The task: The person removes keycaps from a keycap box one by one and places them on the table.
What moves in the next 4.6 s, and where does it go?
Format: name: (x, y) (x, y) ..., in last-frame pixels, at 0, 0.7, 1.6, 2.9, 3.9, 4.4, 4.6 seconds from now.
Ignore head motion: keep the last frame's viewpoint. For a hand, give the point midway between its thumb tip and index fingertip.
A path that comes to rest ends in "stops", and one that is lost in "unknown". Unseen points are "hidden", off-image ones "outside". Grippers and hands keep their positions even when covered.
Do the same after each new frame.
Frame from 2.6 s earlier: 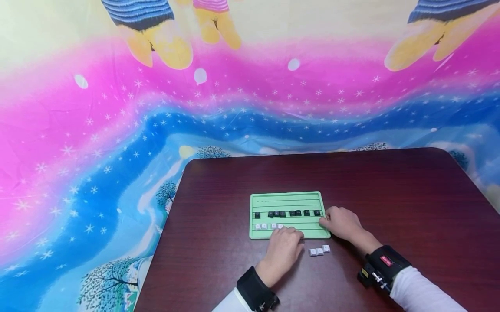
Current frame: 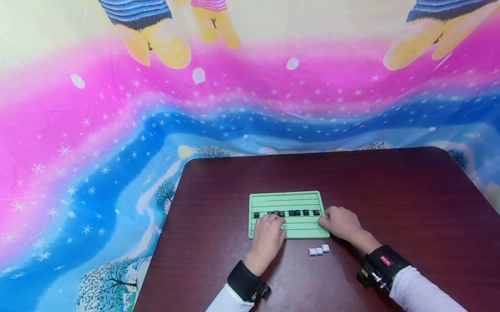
white keycap: hidden (282, 227) (282, 227) (282, 228) (286, 233) (289, 237) (289, 238)
left hand: (289, 228) (287, 227) (286, 226) (286, 227) (291, 233) (294, 237) (294, 238)

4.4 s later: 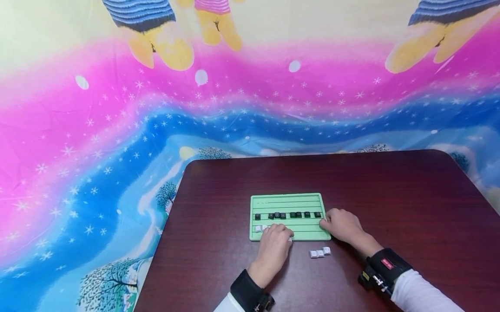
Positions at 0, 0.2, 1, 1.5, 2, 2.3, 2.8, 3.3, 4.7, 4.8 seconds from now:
white keycap: (290, 239) (291, 240) (292, 245) (293, 246) (294, 249) (295, 250) (298, 252) (302, 253) (307, 255) (307, 255)
left hand: (295, 239) (295, 240) (297, 245) (298, 248) (300, 250) (301, 251) (305, 253) (309, 255) stops

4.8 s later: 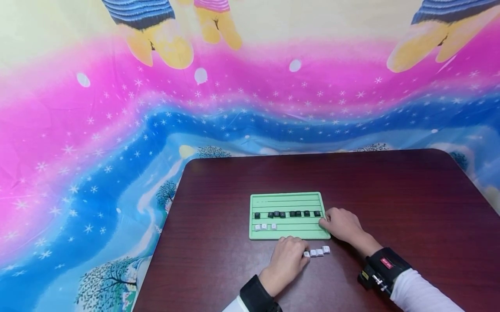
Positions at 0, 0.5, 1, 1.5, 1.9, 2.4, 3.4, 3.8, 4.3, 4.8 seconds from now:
left hand: (312, 256) (310, 253) (309, 250) (307, 248) (305, 246) (303, 244) (298, 235) (295, 230) (292, 228) (287, 225)

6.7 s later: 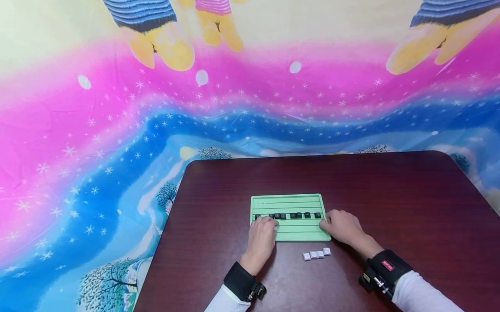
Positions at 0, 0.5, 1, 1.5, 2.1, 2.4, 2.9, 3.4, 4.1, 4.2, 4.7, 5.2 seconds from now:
white keycap: (276, 228) (277, 228) (278, 228) (279, 231) (281, 234) (283, 237) (287, 240) (291, 246) (297, 253) stops
left hand: (279, 227) (280, 227) (283, 228) (284, 230) (286, 234) (288, 236) (292, 240) (296, 246) (303, 254) stops

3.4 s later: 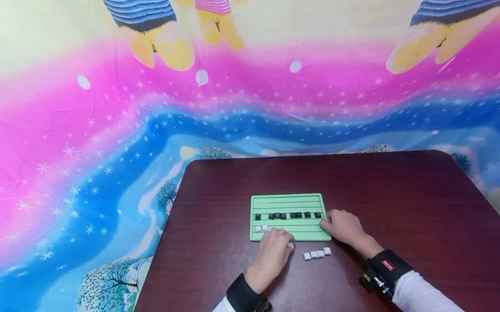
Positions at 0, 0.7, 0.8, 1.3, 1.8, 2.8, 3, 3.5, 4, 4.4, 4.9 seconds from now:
white keycap: (291, 245) (297, 253) stops
left hand: (296, 245) (303, 253) (304, 254) (303, 256) (304, 256) (299, 248) (296, 245) (292, 239) (287, 234) (283, 231) (278, 227)

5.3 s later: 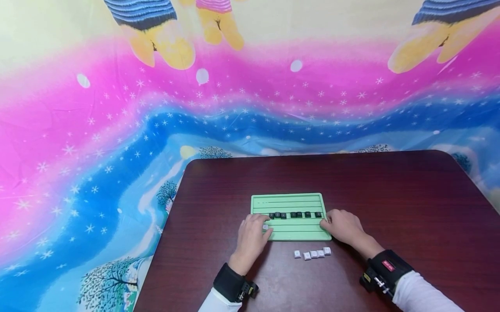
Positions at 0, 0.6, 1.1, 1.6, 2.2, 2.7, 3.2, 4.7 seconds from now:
white keycap: (266, 227) (265, 227) (265, 228) (265, 228) (266, 225) (267, 226) (269, 228) (279, 241)
left hand: (274, 225) (271, 226) (270, 227) (270, 228) (271, 226) (272, 227) (275, 229) (284, 242)

